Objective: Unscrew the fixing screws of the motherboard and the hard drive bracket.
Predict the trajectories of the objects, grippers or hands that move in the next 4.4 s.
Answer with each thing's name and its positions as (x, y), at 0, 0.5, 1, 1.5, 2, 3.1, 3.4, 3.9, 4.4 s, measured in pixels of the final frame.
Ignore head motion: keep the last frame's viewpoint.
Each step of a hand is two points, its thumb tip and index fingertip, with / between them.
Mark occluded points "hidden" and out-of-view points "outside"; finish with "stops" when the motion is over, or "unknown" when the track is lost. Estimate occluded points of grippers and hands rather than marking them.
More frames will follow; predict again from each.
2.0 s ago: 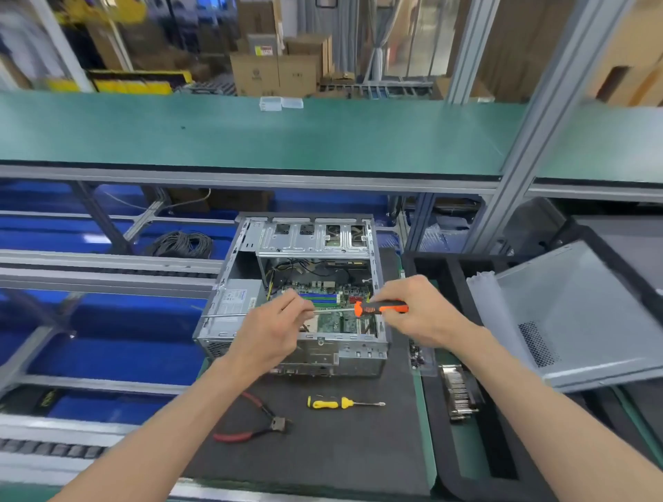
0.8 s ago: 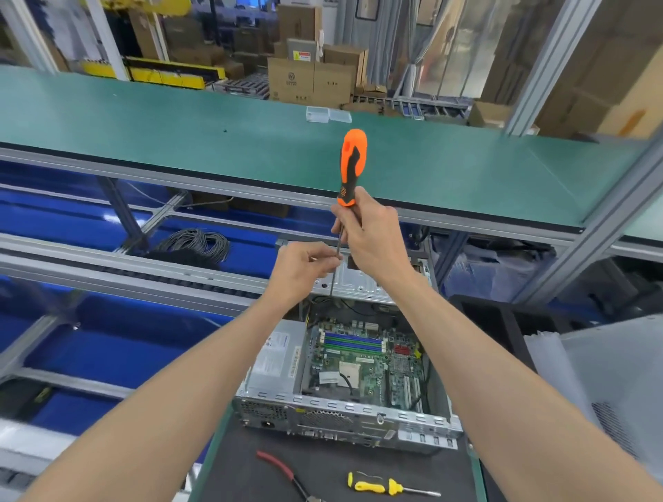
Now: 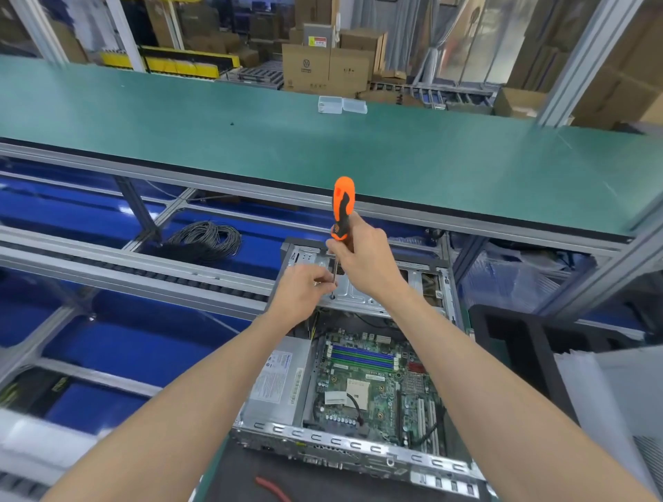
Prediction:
orange and black long screwdriver: (340, 237) (336, 258) stops
right hand: (331, 238)/(336, 236) (328, 254)/(334, 243) (326, 252)/(335, 239) (329, 261)/(340, 247) (326, 224)/(343, 216) (321, 238)/(335, 224) (341, 244)/(327, 234) (318, 228)/(337, 218) (338, 240)/(329, 235)

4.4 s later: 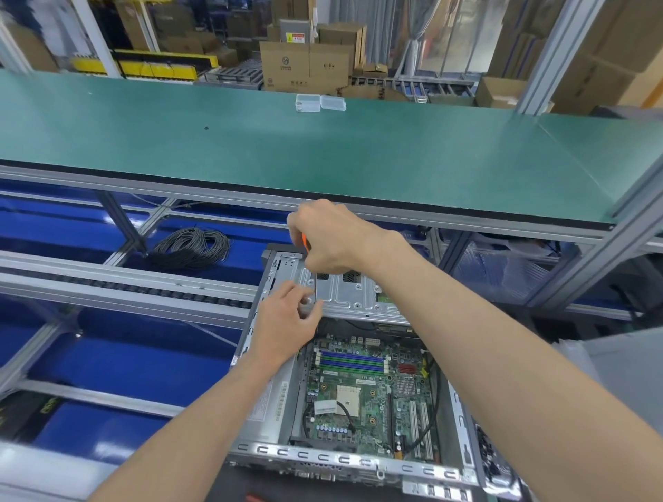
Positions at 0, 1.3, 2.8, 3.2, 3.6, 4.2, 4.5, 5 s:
orange and black long screwdriver: (314, 267) (316, 262) (329, 254) (323, 259) (322, 262) (314, 278) (317, 271) (333, 249)
left hand: (317, 301)/(310, 299) (307, 347)/(307, 340) (315, 338)/(308, 335) (305, 346)/(305, 341) (311, 342)/(312, 337) (315, 341)/(314, 350) (312, 341)/(309, 335) (314, 337)/(306, 333)
right hand: (314, 248)/(305, 243) (312, 240)/(311, 230) (323, 220)/(325, 205) (314, 233)/(317, 217) (313, 237)/(312, 222) (302, 271)/(296, 251) (308, 252)/(301, 229) (329, 223)/(334, 207)

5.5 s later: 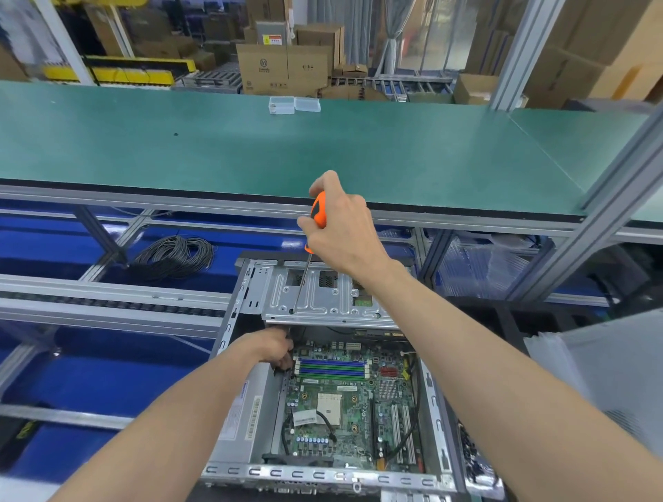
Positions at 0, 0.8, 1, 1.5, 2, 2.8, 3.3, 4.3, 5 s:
orange and black long screwdriver: (311, 249) (346, 205) (351, 251) (293, 306) (288, 313) (287, 313) (285, 314) stops
left hand: (288, 338)/(286, 347) (288, 327)/(285, 350) (281, 326)/(270, 338) (301, 334)/(302, 329) (304, 340)/(305, 334) (300, 339)/(303, 336) (298, 340)/(301, 342) (298, 340)/(299, 345) (296, 343)/(298, 336)
right hand: (304, 218)/(314, 196) (336, 160)/(358, 116) (340, 204)/(363, 172) (272, 273)/(283, 247) (267, 285)/(276, 259) (264, 285)/(275, 258) (263, 288)/(273, 259) (261, 288)/(272, 256) (250, 286)/(274, 262)

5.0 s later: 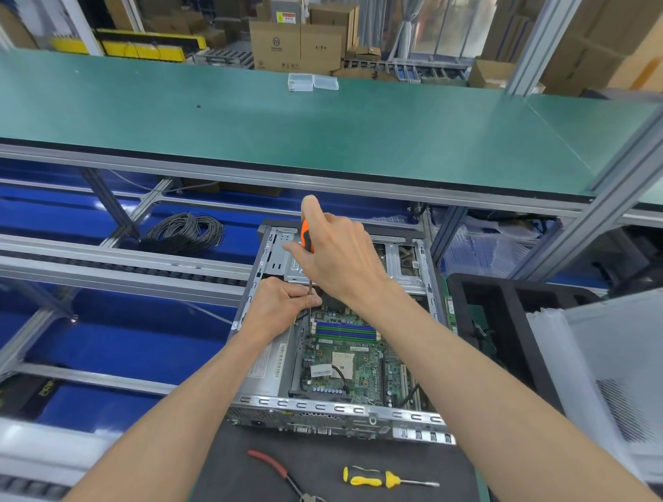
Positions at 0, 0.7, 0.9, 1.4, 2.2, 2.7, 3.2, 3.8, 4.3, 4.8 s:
left hand: (318, 299)/(320, 293) (317, 298)/(320, 295) (319, 298)/(320, 294) (322, 299)/(322, 297) (326, 303)/(328, 293) (325, 306)/(324, 300) (324, 307)/(319, 306) stops
right hand: (285, 237)/(307, 216) (291, 232)/(314, 224) (293, 234)/(322, 229) (287, 236)/(313, 227) (291, 242)/(317, 232) (305, 241)/(311, 236) (312, 249)/(307, 243) (315, 259)/(301, 256) (297, 246)/(325, 234) (312, 244)/(325, 238)

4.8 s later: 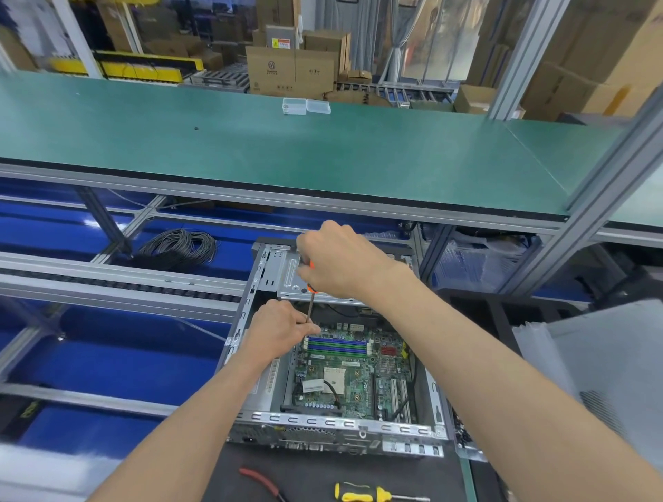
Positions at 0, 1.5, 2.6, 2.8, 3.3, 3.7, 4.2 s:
orange and black long screwdriver: (313, 288) (389, 262) (410, 283) (405, 291) (407, 296) stops
left hand: (320, 324)/(312, 325) (325, 321)/(329, 326) (355, 323)/(365, 324) (390, 330)/(391, 320) (390, 330)/(392, 324) stops
right hand: (303, 261)/(316, 256) (375, 223)/(403, 213) (397, 245)/(419, 234) (397, 255)/(417, 243) (398, 257)/(419, 246) (394, 259)/(416, 246) (392, 260)/(414, 246)

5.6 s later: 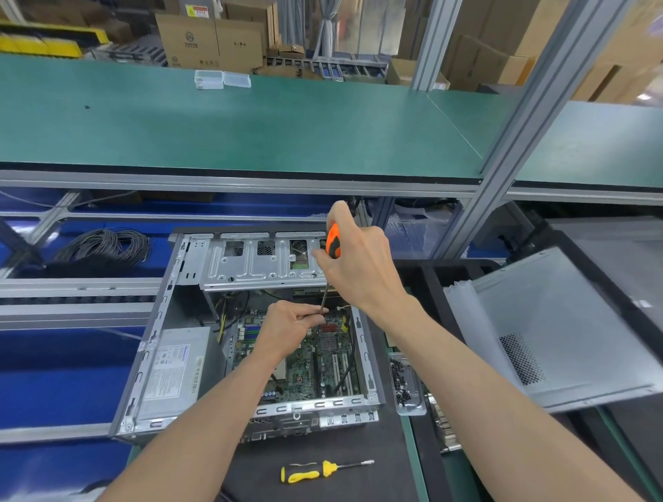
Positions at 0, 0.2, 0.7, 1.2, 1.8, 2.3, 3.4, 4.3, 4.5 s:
left hand: (323, 315)/(329, 310) (317, 314)/(324, 312) (317, 315)/(322, 312) (317, 316)/(323, 314) (315, 318)/(320, 316) (315, 317)/(318, 318) (314, 311)/(320, 313) (314, 310)/(316, 317) (312, 314)/(312, 324)
right hand: (313, 243)/(332, 223) (304, 242)/(331, 222) (309, 238)/(326, 220) (306, 237)/(324, 218) (309, 253)/(315, 242) (328, 255)/(314, 250) (312, 197)/(322, 240) (303, 254)/(307, 234) (315, 247)/(313, 242)

